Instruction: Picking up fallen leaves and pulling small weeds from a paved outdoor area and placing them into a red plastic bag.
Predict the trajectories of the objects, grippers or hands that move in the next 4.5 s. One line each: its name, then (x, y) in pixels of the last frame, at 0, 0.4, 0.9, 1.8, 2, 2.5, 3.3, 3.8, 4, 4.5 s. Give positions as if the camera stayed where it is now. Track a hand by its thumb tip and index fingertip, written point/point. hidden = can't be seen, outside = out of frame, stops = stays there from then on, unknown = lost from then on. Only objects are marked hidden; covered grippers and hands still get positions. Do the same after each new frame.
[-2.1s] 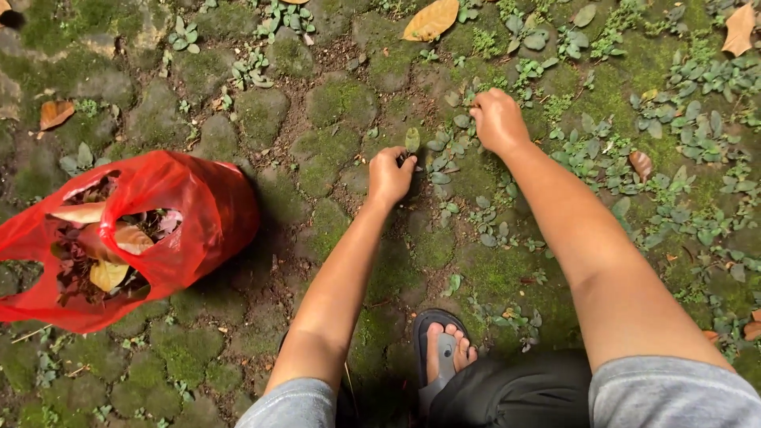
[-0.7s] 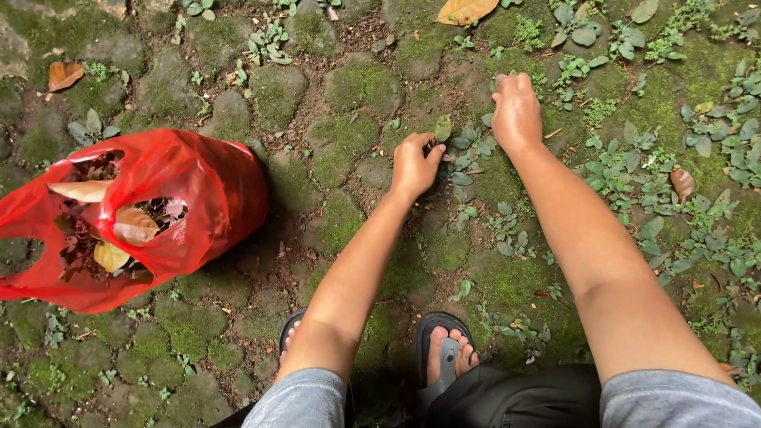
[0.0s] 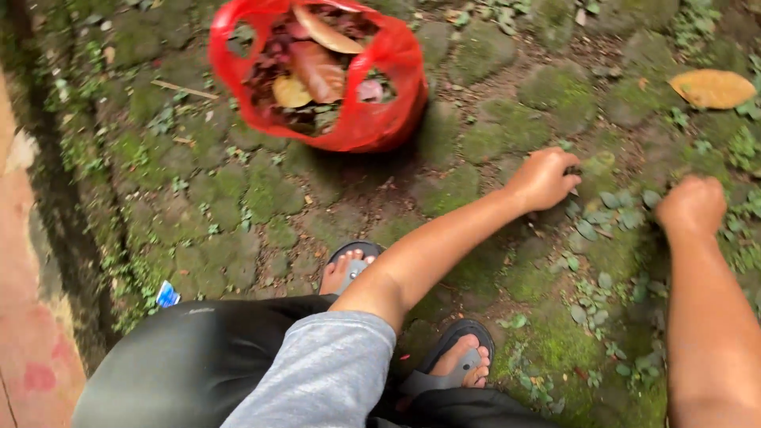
weed sprig with an olive-green leaf: (592, 165) (587, 51) (370, 3) hidden hidden hidden hidden hidden hidden hidden
bunch of gray-green weeds: (609, 214) (609, 214) (609, 214) (609, 214) (609, 214) (609, 214) (607, 206) (595, 207) (596, 209) (575, 164)
left hand: (581, 182)/(582, 166) (545, 67)/(543, 61) (349, 26)/(353, 25) (474, 9)/(470, 8) (570, 53)/(557, 60) (581, 218)/(597, 197) (582, 230)/(595, 218) (579, 218)/(576, 218) (579, 222)/(575, 223) (584, 192)/(582, 197)
right hand: (677, 203)/(687, 199) (615, 55)/(625, 61) (371, 18)/(356, 4) (497, 37)/(498, 34) (608, 92)/(610, 87) (649, 229)/(665, 212) (630, 211)/(637, 209) (620, 208)/(623, 217) (624, 209)/(626, 219) (630, 224)/(657, 222)

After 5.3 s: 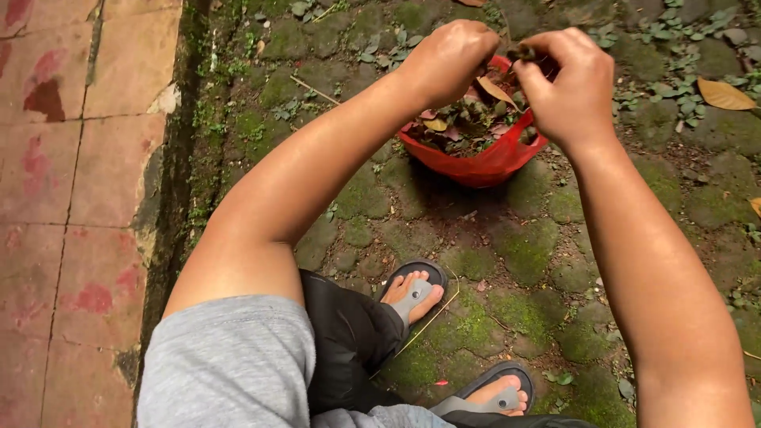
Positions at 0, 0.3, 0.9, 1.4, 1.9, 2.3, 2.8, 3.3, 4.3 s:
left hand: (475, 67)/(482, 63) (454, 79)/(462, 80) (579, 52)/(553, 39) (509, 48)/(532, 51) (457, 145)/(469, 137) (342, 120)/(360, 118) (415, 311)/(422, 313) outside outside
right hand: (524, 62)/(526, 48) (504, 86)/(501, 68) (646, 91)/(646, 116) (582, 102)/(581, 103) (619, 92)/(610, 89) (571, 167)/(563, 159) outside outside outside

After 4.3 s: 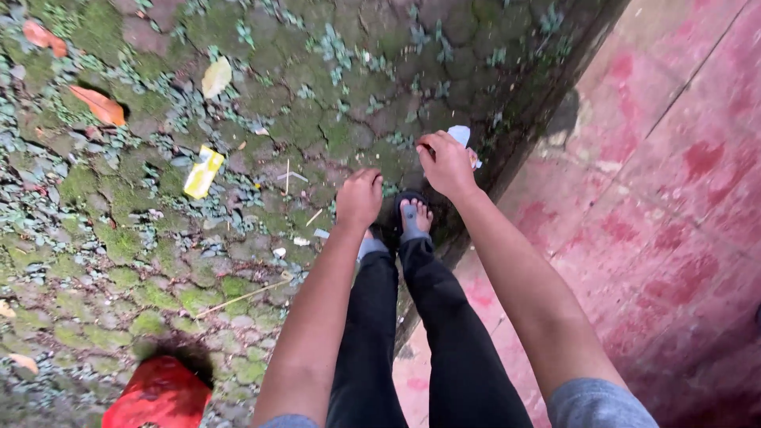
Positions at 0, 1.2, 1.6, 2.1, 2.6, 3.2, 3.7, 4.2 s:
blue-green leafy weed: (419, 33) (419, 33) (419, 33) (419, 33) (419, 33) (325, 74) hidden hidden
left hand: (381, 180)/(381, 177) (349, 110)/(343, 102) (343, 100)/(345, 98) (339, 84)/(333, 68) (345, 86)/(341, 78) (334, 84)/(336, 82) (326, 108)/(324, 103) (337, 140)/(334, 136)
right hand: (420, 150)/(418, 146) (379, 73)/(382, 72) (383, 57)/(383, 56) (346, 71)/(341, 58) (347, 58)/(351, 56) (338, 41)/(335, 38) (346, 46)/(342, 45) (364, 73)/(367, 73)

